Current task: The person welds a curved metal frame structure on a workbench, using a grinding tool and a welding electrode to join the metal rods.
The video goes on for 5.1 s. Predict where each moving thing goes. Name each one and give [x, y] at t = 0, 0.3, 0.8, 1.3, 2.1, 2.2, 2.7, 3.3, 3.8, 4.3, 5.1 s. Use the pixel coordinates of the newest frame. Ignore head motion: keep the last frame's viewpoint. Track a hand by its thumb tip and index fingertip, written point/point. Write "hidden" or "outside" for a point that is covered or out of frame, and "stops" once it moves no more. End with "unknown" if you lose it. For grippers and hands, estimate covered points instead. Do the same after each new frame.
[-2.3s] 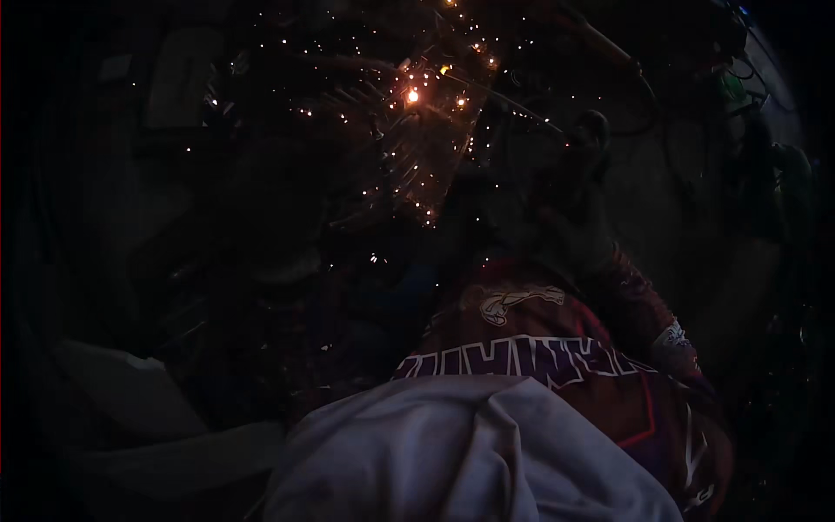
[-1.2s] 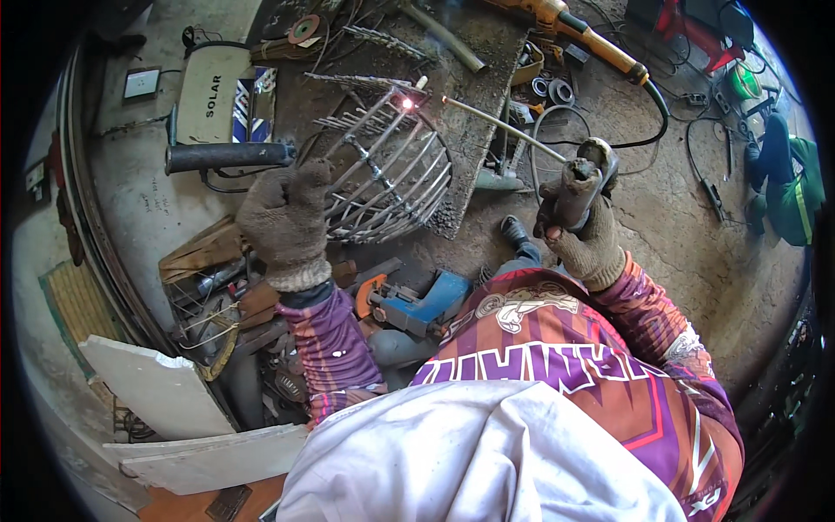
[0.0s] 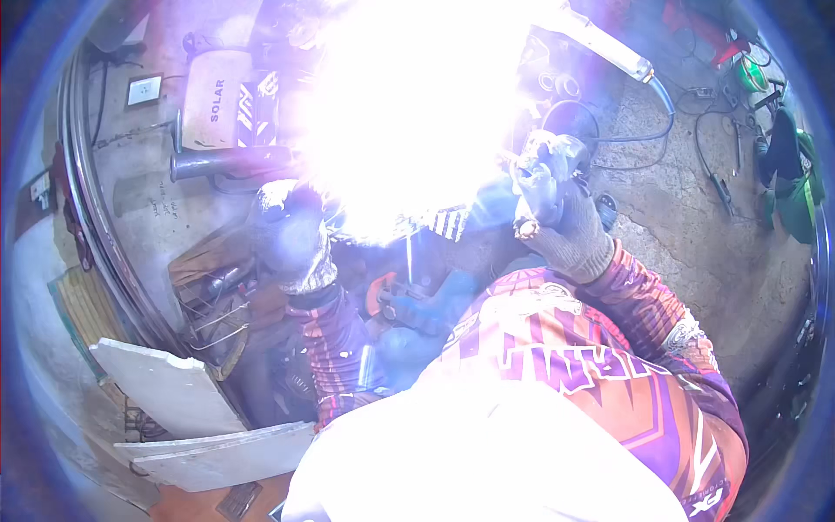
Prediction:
curved metal rod cage frame: [382, 189] [383, 193] [386, 176] [387, 174] [386, 173] [386, 173] [386, 172] [386, 175] [396, 173] [396, 171] [390, 179]
welding electrode holder with electrode: [548, 174] [546, 172] [557, 167] [550, 169] [543, 168] [544, 168] [549, 168] [551, 177] [533, 181] [531, 176] [526, 169]
left hand: [314, 177]/[304, 187] [308, 183]/[299, 186] [286, 186]/[287, 173] [308, 169]/[305, 172] [309, 172]/[301, 179] [314, 168]/[303, 172] [308, 160]/[307, 168] [334, 138]/[315, 150] [356, 120]/[333, 138] [355, 119]/[332, 135] [332, 136]/[329, 124]
right hand: [517, 237]/[519, 189] [515, 230]/[505, 194] [529, 225]/[534, 178] [521, 229]/[530, 181] [517, 227]/[528, 185] [518, 230]/[531, 184] [518, 225]/[524, 182] [525, 225]/[534, 177] [515, 223]/[529, 174] [517, 216]/[528, 167] [510, 202]/[497, 166]

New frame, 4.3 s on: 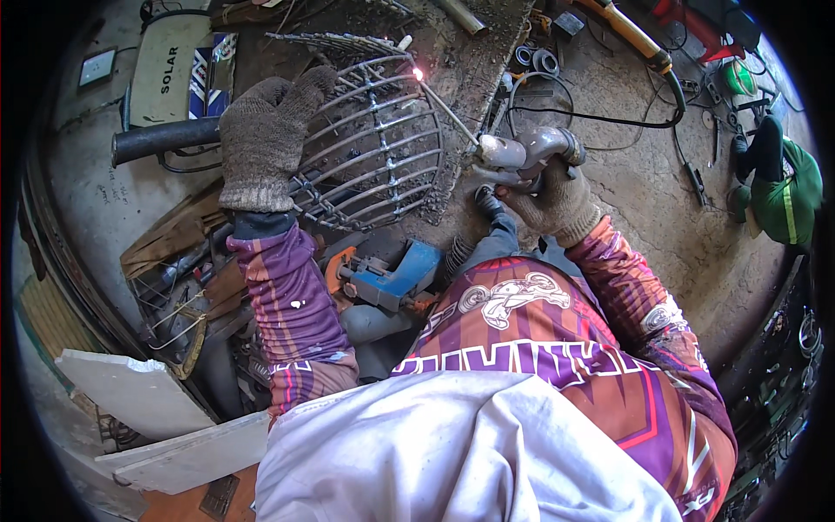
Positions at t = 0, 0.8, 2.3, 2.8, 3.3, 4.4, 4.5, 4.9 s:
left hand: [326, 81]/[295, 100] [295, 102]/[293, 88] [321, 79]/[299, 104] [323, 82]/[308, 90] [326, 81]/[307, 88] [339, 79]/[321, 97] stops
right hand: [503, 198]/[520, 145] [495, 182]/[485, 142] [501, 200]/[517, 146] [495, 202]/[514, 147] [491, 198]/[513, 146] [507, 205]/[505, 164] [506, 206]/[504, 164] [498, 206]/[516, 153]

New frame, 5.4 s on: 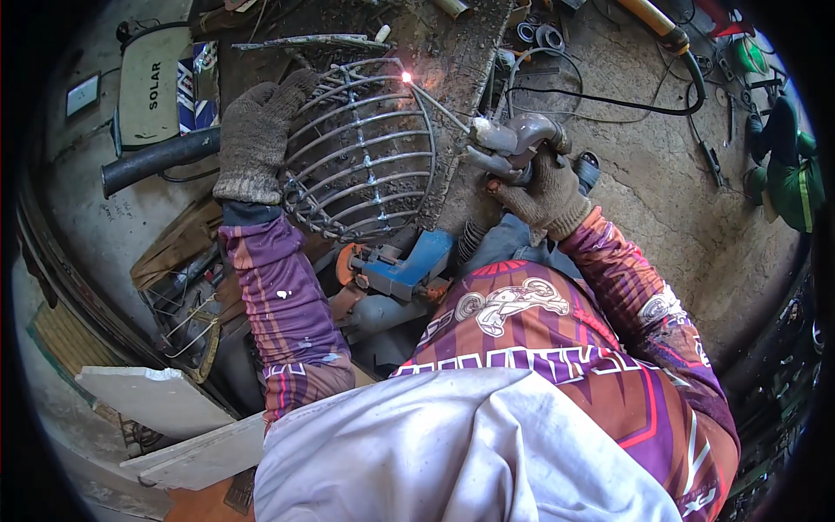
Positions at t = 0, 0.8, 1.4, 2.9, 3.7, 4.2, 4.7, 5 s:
curved metal rod cage frame: [360, 150] [360, 150] [359, 150] [329, 169] [320, 151] [351, 152] [358, 150] [362, 150]
welding electrode holder with electrode: [510, 141] [527, 140] [509, 138] [580, 158] [535, 155] [553, 156] [543, 172] [528, 183]
left hand: [307, 82]/[290, 99] [300, 83]/[292, 98] [307, 82]/[290, 101] [232, 167]/[240, 167] [247, 137]/[239, 150] [310, 92]/[295, 101] [322, 73]/[296, 87] [332, 69]/[300, 81]
right hand: [488, 192]/[506, 136] [496, 187]/[510, 137] [489, 188]/[506, 132] [538, 202]/[553, 158] [513, 221]/[528, 151] [531, 218]/[542, 149] [530, 226]/[545, 159] [521, 228]/[534, 170]

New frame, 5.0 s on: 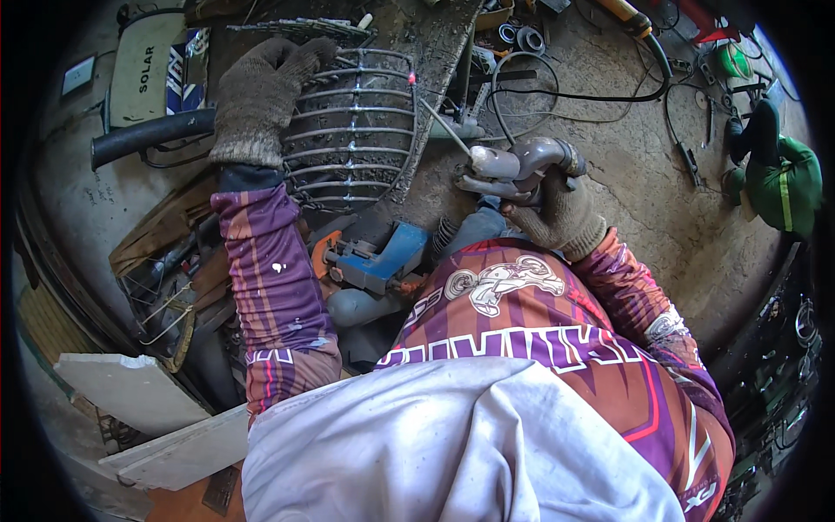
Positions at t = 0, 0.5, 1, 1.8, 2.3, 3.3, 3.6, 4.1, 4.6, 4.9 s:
curved metal rod cage frame: [351, 130] [353, 128] [353, 118] [333, 105] stops
welding electrode holder with electrode: [514, 167] [511, 165] [552, 154] [593, 142] [639, 125] [600, 121] [584, 102] [577, 99] [633, 158] [683, 204]
left hand: [329, 48]/[295, 60] [335, 44]/[299, 55] [349, 35]/[309, 52] [206, 121]/[201, 116] [287, 157]/[285, 154] [238, 135]/[240, 136] [263, 20]/[254, 24] [258, 51]/[246, 53] [258, 284]/[259, 277] [422, 284]/[420, 283]
right hand: [506, 211]/[519, 154] [504, 210]/[520, 150] [525, 203]/[543, 144] [559, 180]/[571, 149] [591, 158]/[610, 131] [576, 155]/[565, 117] [580, 140]/[580, 98] [583, 134]/[579, 106] [627, 185]/[625, 158] [663, 216]/[665, 195]

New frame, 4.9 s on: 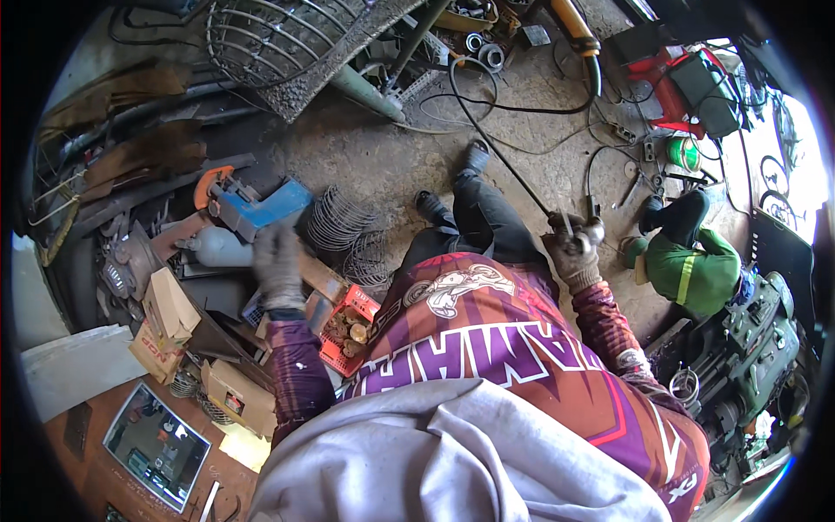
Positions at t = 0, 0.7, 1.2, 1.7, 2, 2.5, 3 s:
welding electrode holder with electrode: [571, 232] [656, 207] [612, 196] [617, 198] [612, 187] [624, 185] [734, 210]
left hand: [285, 228]/[285, 227] [465, 198]/[455, 199] [464, 121]/[457, 119] [457, 93]/[448, 84] [449, 97]/[440, 91] [474, 173]/[465, 180] [464, 195]/[458, 199]
right hand: [547, 237]/[556, 219] [656, 200]/[652, 196] [625, 194]/[620, 190] [628, 198]/[618, 193] [623, 186]/[617, 180] [634, 186]/[628, 178] [745, 217]/[740, 197]

